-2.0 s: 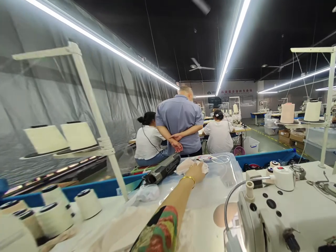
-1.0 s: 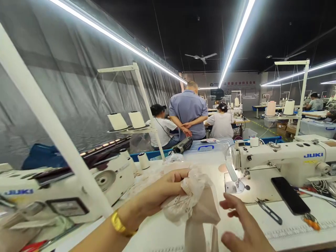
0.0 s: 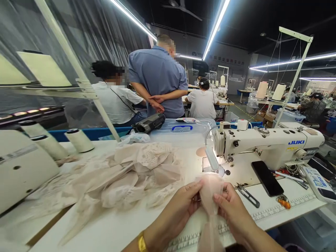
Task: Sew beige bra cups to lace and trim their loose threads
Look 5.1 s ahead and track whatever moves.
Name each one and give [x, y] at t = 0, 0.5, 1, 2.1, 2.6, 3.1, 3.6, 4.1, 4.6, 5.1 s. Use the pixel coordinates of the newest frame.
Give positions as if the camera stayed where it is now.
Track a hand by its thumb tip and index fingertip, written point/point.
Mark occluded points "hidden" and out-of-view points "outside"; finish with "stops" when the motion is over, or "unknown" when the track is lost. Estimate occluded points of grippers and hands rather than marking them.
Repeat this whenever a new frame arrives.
beige bra cup piece with lace: [211, 203] [207, 186] [205, 187] [200, 186] [200, 188] [200, 189] [199, 188] [192, 193] [193, 208] [188, 217]
dark thread snips: [248, 196] [248, 196] [248, 196] [248, 196] [248, 196] [248, 196] [248, 196] [243, 191] [221, 194] [195, 198]
left hand: [209, 179]/[210, 185] [202, 165]/[203, 175] [205, 173]/[204, 181] [206, 177]/[210, 173] [206, 177]/[211, 172] [206, 177]/[211, 172] [202, 169]/[202, 170] [193, 164]/[184, 173] [188, 219]/[191, 203] [176, 233]/[182, 213]
right hand: [213, 193]/[212, 190] [211, 177]/[211, 177] [206, 187]/[209, 179] [210, 187]/[214, 182] [213, 185]/[213, 183] [214, 183]/[214, 185] [213, 182]/[213, 186] [240, 190]/[239, 187] [226, 194]/[226, 200] [205, 199]/[202, 205]

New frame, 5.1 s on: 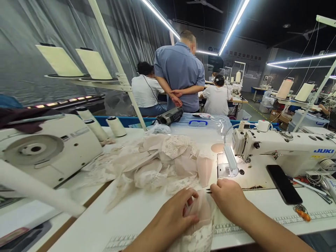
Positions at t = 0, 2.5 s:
beige bra cup piece with lace: [202, 206] [193, 191]
left hand: [192, 219]/[198, 203] [219, 138]/[218, 133]
right hand: [218, 193]/[215, 198] [207, 191]/[207, 188]

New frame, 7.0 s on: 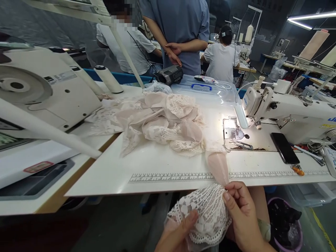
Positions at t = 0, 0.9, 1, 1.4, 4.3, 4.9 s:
beige bra cup piece with lace: [205, 206] [227, 140] [228, 140] [225, 140] [226, 139] [217, 139]
right hand: [225, 193]/[225, 190] [243, 133]/[239, 138] [244, 133]/[239, 138] [243, 134]/[238, 139] [245, 134]/[242, 141] unknown

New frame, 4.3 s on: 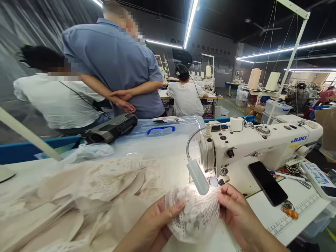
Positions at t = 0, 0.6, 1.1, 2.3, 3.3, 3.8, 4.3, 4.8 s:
beige bra cup piece with lace: [193, 213] [181, 218] [171, 223] [184, 195] [184, 195] [180, 200] stops

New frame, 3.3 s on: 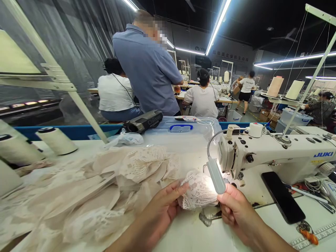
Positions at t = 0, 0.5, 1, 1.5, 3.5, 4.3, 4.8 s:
beige bra cup piece with lace: [198, 190] [195, 194] [195, 195] [196, 194] outside outside outside
dark thread snips: hidden hidden hidden hidden [232, 211] outside outside
left hand: [194, 182]/[197, 177] [191, 179]/[188, 175] [191, 180]/[189, 175] [192, 183]/[191, 175] outside/[185, 247] outside outside
right hand: [216, 196]/[221, 197] [211, 202]/[217, 204] [210, 202]/[220, 208] [210, 201]/[220, 208] unknown

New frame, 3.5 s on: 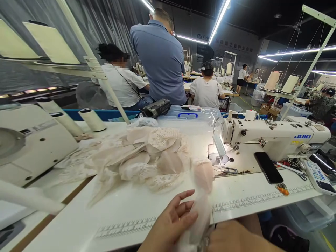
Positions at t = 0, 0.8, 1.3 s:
beige bra cup piece with lace: [200, 206] [193, 216] [194, 218]
dark thread snips: [227, 171] [213, 207] [218, 204]
left hand: [195, 204]/[194, 191] [191, 232]/[201, 204] [198, 226]/[200, 216]

